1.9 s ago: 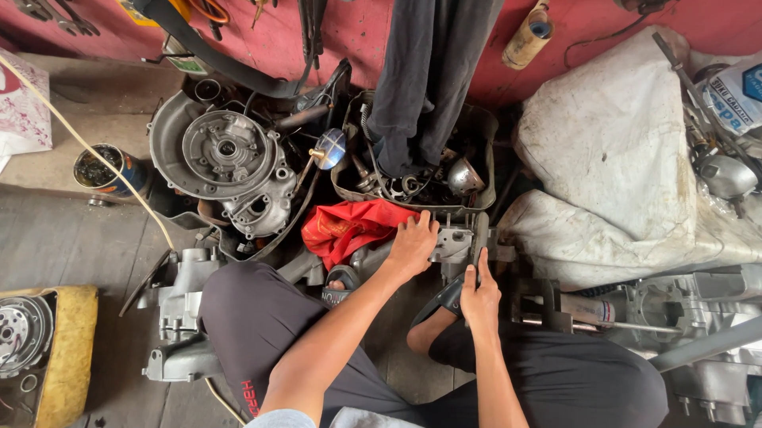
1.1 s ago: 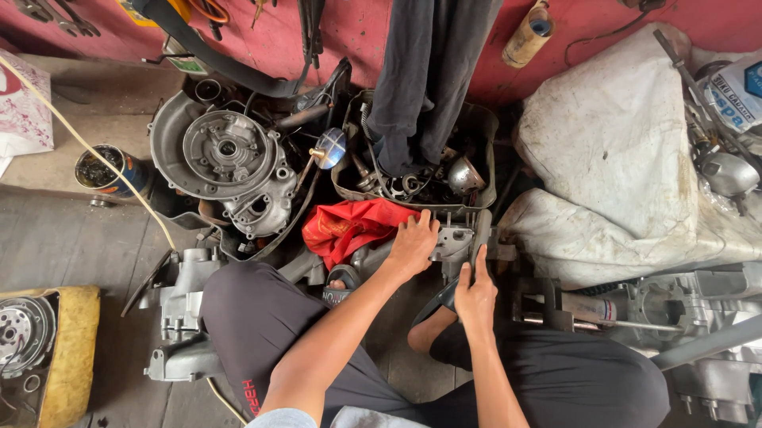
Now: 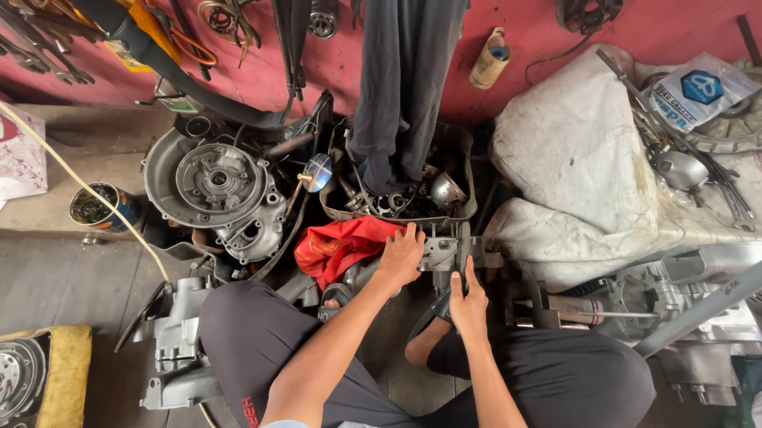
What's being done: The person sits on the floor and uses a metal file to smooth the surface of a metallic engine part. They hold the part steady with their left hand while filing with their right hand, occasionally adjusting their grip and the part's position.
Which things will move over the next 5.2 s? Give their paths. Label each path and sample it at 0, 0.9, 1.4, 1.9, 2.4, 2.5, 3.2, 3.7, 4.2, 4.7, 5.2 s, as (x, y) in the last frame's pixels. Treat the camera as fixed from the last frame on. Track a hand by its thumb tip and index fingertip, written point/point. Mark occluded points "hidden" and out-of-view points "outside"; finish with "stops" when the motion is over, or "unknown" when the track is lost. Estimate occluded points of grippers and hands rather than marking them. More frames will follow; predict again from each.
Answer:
right hand: (454, 274)/(469, 258) (450, 282)/(470, 258) (456, 280)/(473, 255) (461, 282)/(475, 254) (459, 286)/(471, 255) (465, 285)/(475, 254) (464, 289)/(474, 258) (464, 289)/(474, 258) (465, 291)/(474, 259) (462, 293)/(470, 257) (457, 292)/(469, 259)

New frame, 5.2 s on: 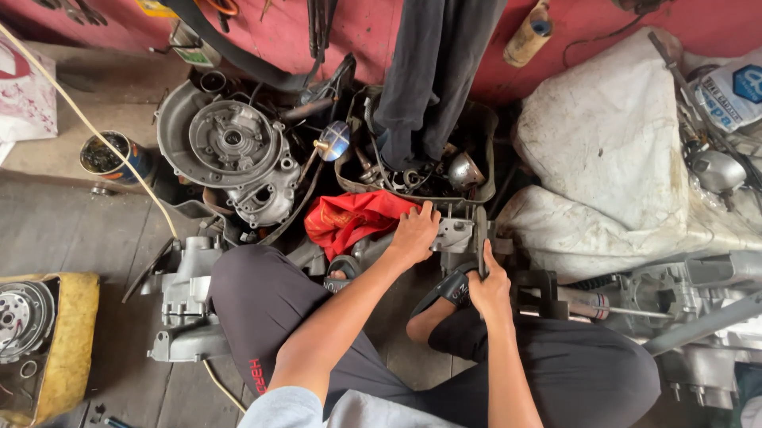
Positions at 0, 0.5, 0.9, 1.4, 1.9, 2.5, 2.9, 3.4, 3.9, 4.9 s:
right hand: (471, 274)/(486, 242) (477, 265)/(487, 235) (473, 262)/(488, 235) (468, 268)/(483, 241) (476, 256)/(483, 246) (477, 262)/(485, 248) (474, 265)/(483, 251) (479, 261)/(488, 248) (474, 265)/(483, 251) (461, 266)/(482, 247)

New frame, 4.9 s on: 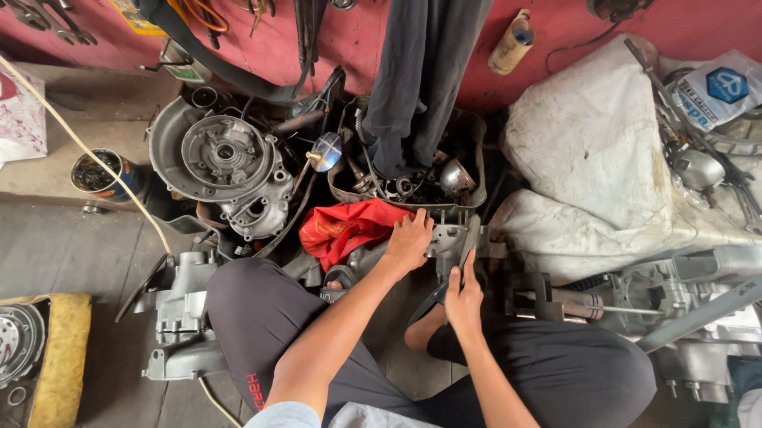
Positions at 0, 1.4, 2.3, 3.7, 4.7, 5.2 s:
right hand: (454, 271)/(474, 251) (450, 278)/(470, 259) (457, 268)/(471, 256) (459, 277)/(475, 257) (447, 286)/(470, 265) (448, 281)/(471, 261)

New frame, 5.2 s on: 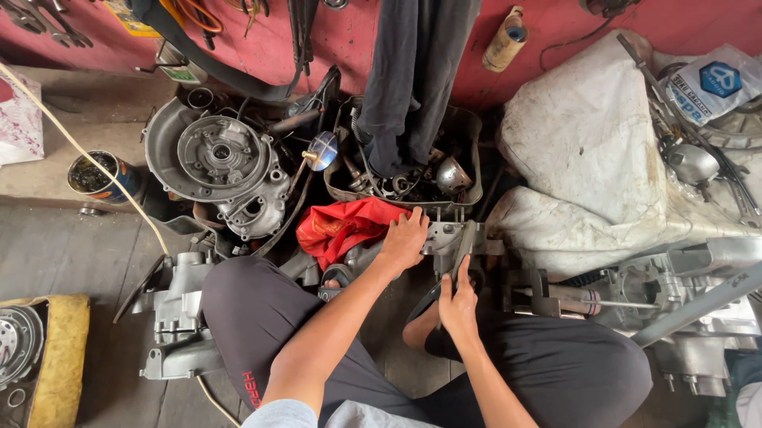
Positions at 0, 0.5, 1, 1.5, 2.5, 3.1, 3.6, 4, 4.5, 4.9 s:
flat metal file: (462, 254) (462, 253) (465, 244) (467, 231) (468, 239) (462, 252) (459, 254) (459, 255) (458, 257) (463, 246)
right hand: (443, 278)/(466, 257) (446, 277)/(468, 256) (451, 265)/(472, 246) (453, 254)/(472, 233) (448, 259)/(473, 239) (437, 275)/(467, 255) (433, 279)/(463, 257) (436, 278)/(464, 257) (433, 287)/(462, 263) (436, 267)/(465, 248)

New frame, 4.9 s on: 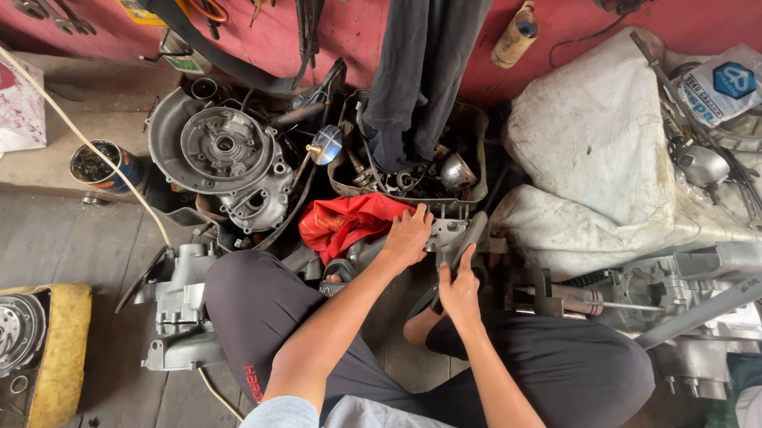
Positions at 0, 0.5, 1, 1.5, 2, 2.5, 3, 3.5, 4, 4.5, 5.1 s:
right hand: (439, 265)/(469, 246) (443, 267)/(472, 248) (445, 269)/(474, 249) (444, 273)/(472, 251) (447, 279)/(475, 253) (444, 282)/(475, 258) (448, 278)/(477, 253) (448, 276)/(475, 250) (447, 272)/(475, 243) (451, 270)/(479, 244) (454, 269)/(483, 243)

